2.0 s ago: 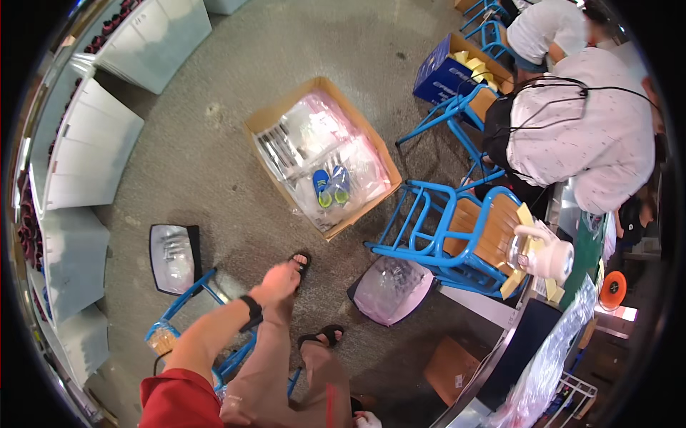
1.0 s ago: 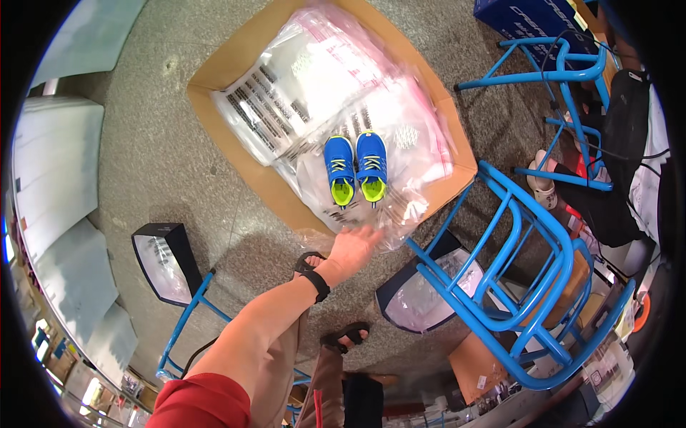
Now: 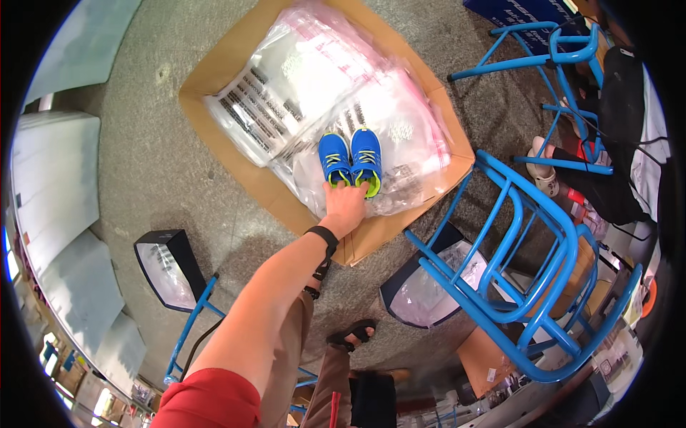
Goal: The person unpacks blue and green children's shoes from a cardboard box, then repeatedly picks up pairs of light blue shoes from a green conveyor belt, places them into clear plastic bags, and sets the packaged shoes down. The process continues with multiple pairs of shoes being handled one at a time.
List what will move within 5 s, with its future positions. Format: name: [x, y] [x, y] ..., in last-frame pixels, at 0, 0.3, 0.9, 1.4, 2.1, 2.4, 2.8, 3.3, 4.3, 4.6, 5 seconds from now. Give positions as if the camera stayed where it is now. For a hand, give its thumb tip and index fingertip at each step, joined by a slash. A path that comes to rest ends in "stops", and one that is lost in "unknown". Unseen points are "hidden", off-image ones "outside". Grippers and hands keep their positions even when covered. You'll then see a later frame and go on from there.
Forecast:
pair of blue and green children's shoes: [350, 162] [375, 193] [313, 421] outside outside outside outside outside outside outside outside
crumpled clear plastic bag: [386, 184] [407, 200] [371, 420] outside outside outside outside outside outside outside outside
left hand: [361, 203]/[363, 192] [386, 219]/[373, 211] outside/[317, 407] outside outside outside outside outside outside outside outside
right hand: outside [367, 412]/[367, 407] outside/[407, 427] outside outside outside outside outside unknown

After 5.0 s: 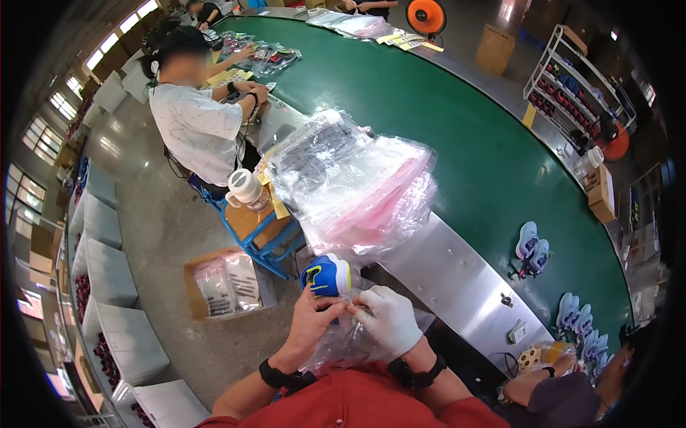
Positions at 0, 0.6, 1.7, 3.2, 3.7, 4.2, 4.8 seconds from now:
pair of blue and green children's shoes: [326, 278] [341, 290] [344, 304] [313, 309] [252, 307] hidden hidden
crumpled clear plastic bag: [352, 337] [367, 351] [369, 360] [361, 350] [307, 327] hidden hidden
small white label: hidden hidden hidden [404, 330] [481, 164] [450, 127] [454, 112]
left hand: [343, 305]/[333, 286] [359, 324]/[342, 306] [360, 339]/[348, 321] [326, 340]/[318, 320] [261, 317]/[254, 306] [237, 329]/[230, 328] [228, 337]/[224, 338]
right hand: [355, 310]/[362, 304] [377, 326]/[381, 321] [389, 343]/[385, 342] [421, 318]/[419, 330] [488, 167]/[485, 173] [456, 133]/[455, 133] [459, 116]/[460, 118]

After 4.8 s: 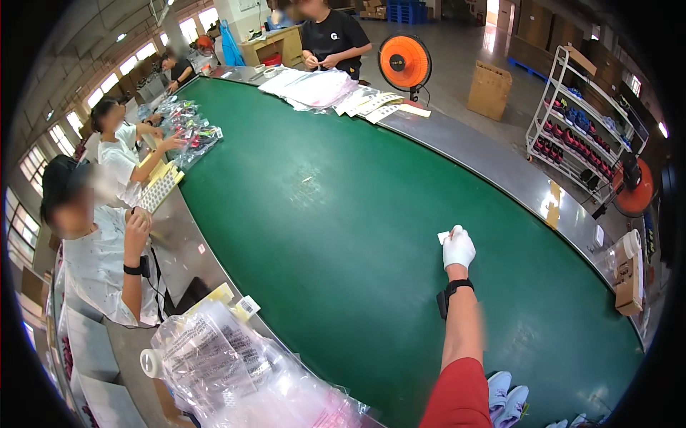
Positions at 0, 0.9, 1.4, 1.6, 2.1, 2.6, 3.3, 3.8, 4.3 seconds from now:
crumpled clear plastic bag: hidden hidden hidden outside outside outside outside outside [97, 249]
small white label: [444, 236] [411, 223] stops
right hand: [452, 234]/[454, 235] [454, 225]/[456, 225] [458, 359]/[451, 347] outside outside outside outside outside/[176, 422] [240, 417]/[242, 410]

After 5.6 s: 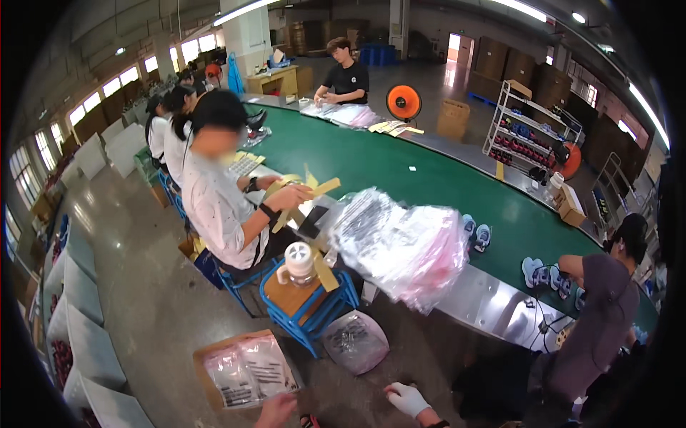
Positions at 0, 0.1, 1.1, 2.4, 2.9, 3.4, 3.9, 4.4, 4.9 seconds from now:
pair of light blue shoes: [476, 232] [476, 232] [476, 232] hidden hidden [454, 219] [506, 179] [514, 214] [499, 191]
clear plastic bag with pink strip: hidden hidden [399, 249] [502, 200] [492, 196] [448, 158] [456, 167] [516, 193] [513, 182]
left hand: [298, 404]/[296, 398] [355, 342]/[349, 332] [398, 265]/[397, 263] [520, 219]/[515, 221] [483, 181]/[482, 178] [433, 150]/[431, 150] [447, 171]/[446, 172] [515, 197]/[514, 194] [507, 205]/[503, 199]
right hand: [389, 395]/[387, 391] [419, 384]/[416, 380] [477, 288]/[474, 286] [506, 235]/[508, 224] [483, 225]/[483, 221] [434, 235]/[440, 233] [527, 193]/[508, 197] [491, 246]/[489, 236] [478, 208]/[479, 202]

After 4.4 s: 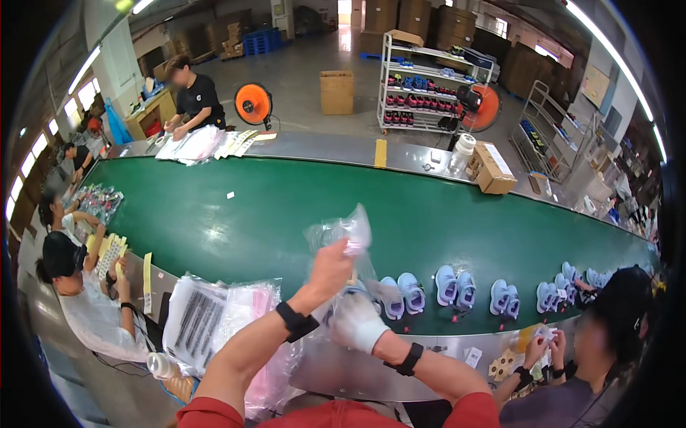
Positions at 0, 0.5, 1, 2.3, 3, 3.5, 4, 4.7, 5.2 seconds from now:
pair of light blue shoes: [352, 294] [331, 251] [257, 238] stops
pair of light blue shoes: [401, 295] [401, 295] [401, 295] [401, 295] [375, 282] [380, 291] [352, 284] [318, 236] [318, 236]
clear plastic bag with pink strip: [345, 267] [330, 255] [257, 243] stops
clear plastic bag with pink strip: hidden hidden [326, 257] [324, 269] [327, 266] [383, 286] [362, 278] [314, 243] [314, 243]
clear plastic bag with pink strip: hidden hidden hidden hidden hidden hidden hidden [343, 279] [359, 272]
left hand: [359, 257]/[361, 246] [330, 292]/[328, 277] [313, 257]/[319, 266] [289, 252]/[291, 248] [304, 255]/[304, 249] [377, 315]/[384, 303] [361, 316]/[364, 313] [344, 276]/[348, 273] [354, 271]/[356, 266]
right hand: [336, 326]/[335, 310] [317, 268]/[322, 252] [320, 283]/[311, 290] [312, 295]/[312, 291] [369, 299]/[376, 295] [358, 315]/[355, 314] [336, 300]/[335, 295] [350, 294]/[344, 296] [386, 306]/[394, 299]

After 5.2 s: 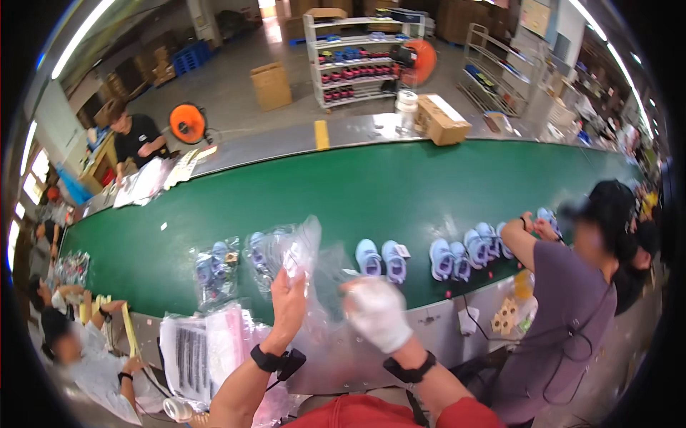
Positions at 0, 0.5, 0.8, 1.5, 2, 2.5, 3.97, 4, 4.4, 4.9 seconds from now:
pair of light blue shoes: [382, 260] [382, 260] [382, 260] [354, 281] [336, 298] [295, 247] [279, 243] stops
pair of light blue shoes: [450, 260] [450, 260] [450, 260] [450, 260] [450, 260] [450, 260] [450, 260] [450, 260] [422, 261] [424, 254]
clear plastic bag with pink strip: [311, 273] [302, 284] [302, 275] [321, 257] [341, 290] [293, 256] hidden hidden [275, 253] [275, 253]
clear plastic bag with pink strip: hidden hidden hidden hidden hidden hidden [306, 267] [304, 267] [350, 264] [342, 278]
left hand: [304, 274]/[306, 267] [276, 276]/[278, 270] [279, 267]/[280, 260] [309, 255]/[311, 253] [374, 312]/[380, 307] [289, 280]/[288, 276] [281, 256]/[281, 255] [281, 256]/[283, 255] [313, 253]/[322, 241] [317, 254]/[318, 253]
right hand: [348, 302]/[354, 292] [309, 315]/[308, 309] [372, 283]/[383, 269] [382, 295]/[379, 287] [324, 326]/[316, 323] [281, 281]/[286, 278] [322, 293]/[320, 292] [326, 286]/[321, 286] [402, 285]/[415, 275] [471, 258]/[438, 253]

